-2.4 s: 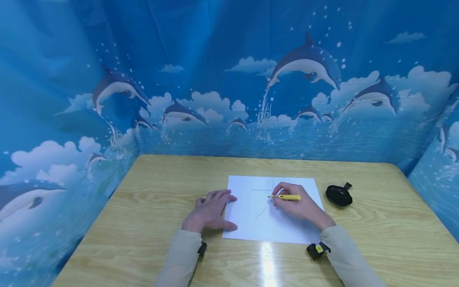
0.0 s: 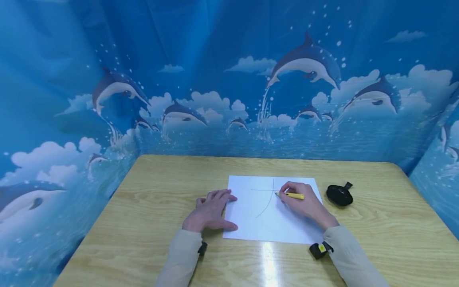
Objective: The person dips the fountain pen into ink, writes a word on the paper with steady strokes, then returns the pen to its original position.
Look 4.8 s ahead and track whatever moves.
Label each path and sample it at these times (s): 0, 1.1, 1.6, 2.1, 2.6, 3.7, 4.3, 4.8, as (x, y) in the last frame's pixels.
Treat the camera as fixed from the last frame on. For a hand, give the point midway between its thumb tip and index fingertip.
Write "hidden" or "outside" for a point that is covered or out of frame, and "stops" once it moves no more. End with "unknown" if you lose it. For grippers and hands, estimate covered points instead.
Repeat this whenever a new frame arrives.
yellow fountain pen: (290, 195) (294, 200) (296, 202) (298, 204) (300, 206) (305, 209) (307, 210) (309, 211)
right hand: (279, 194) (282, 200) (284, 202) (285, 204) (287, 207) (291, 212) (291, 213) (294, 215)

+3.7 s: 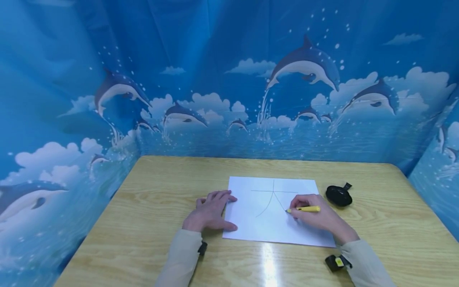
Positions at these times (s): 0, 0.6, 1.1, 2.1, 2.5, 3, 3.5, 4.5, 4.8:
yellow fountain pen: (304, 209) (306, 210) (309, 211) (312, 205) (324, 203) (334, 200) (348, 202) (354, 200) (358, 199)
right hand: (290, 212) (291, 213) (294, 215) (296, 206) (308, 198) (325, 196) (341, 199) (355, 205) (359, 203)

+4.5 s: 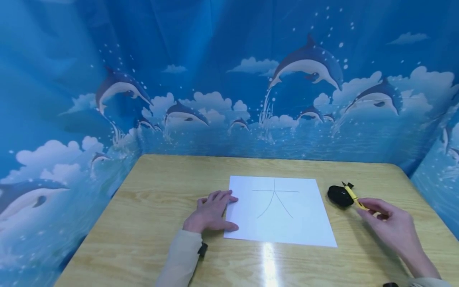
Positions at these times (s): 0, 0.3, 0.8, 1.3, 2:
yellow fountain pen: (356, 200) (360, 199) (364, 194) (359, 193) (356, 193)
right hand: (358, 205) (362, 203) (365, 197) (360, 196) (357, 198)

